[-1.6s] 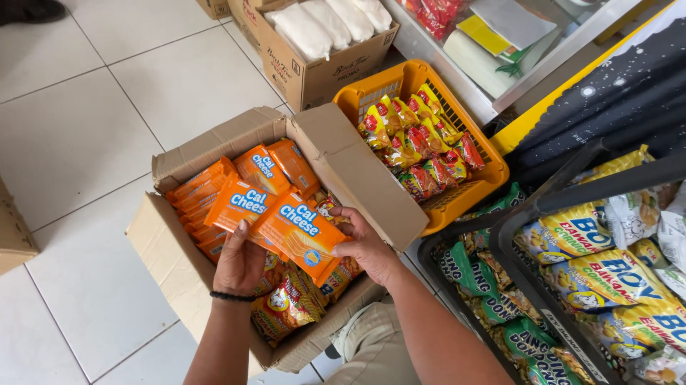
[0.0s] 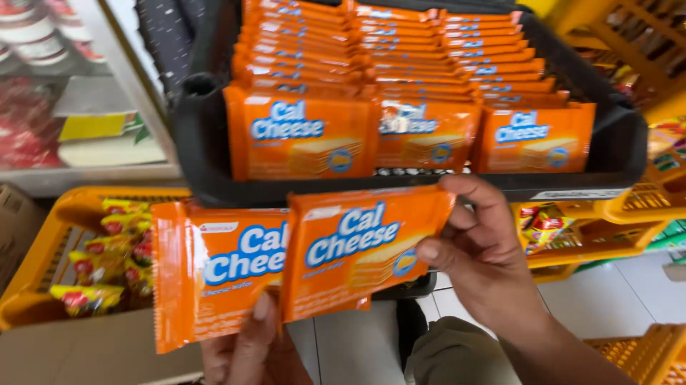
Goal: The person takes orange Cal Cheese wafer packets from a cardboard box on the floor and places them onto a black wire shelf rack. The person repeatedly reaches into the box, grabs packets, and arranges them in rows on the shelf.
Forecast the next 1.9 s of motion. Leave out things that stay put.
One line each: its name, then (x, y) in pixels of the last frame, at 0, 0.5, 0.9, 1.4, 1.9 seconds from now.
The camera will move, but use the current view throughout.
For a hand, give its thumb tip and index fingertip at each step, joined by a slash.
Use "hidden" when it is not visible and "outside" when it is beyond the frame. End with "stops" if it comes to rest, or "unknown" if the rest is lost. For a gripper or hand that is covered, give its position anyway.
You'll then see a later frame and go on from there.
orange Cal Cheese wafer packet: (367, 249) (488, 117) (446, 145) (435, 149) (432, 148)
orange Cal Cheese wafer packet: (241, 269) (377, 241) (378, 245) (387, 244) (407, 244)
left hand: (277, 302)/(243, 263) (373, 271)/(355, 234) (370, 273)/(359, 238) (376, 274)/(362, 239) (386, 279)/(360, 239)
right hand: (425, 249)/(442, 185) (527, 145)/(583, 99) (481, 159)/(505, 107) (469, 157)/(485, 112) (484, 245)/(496, 188)

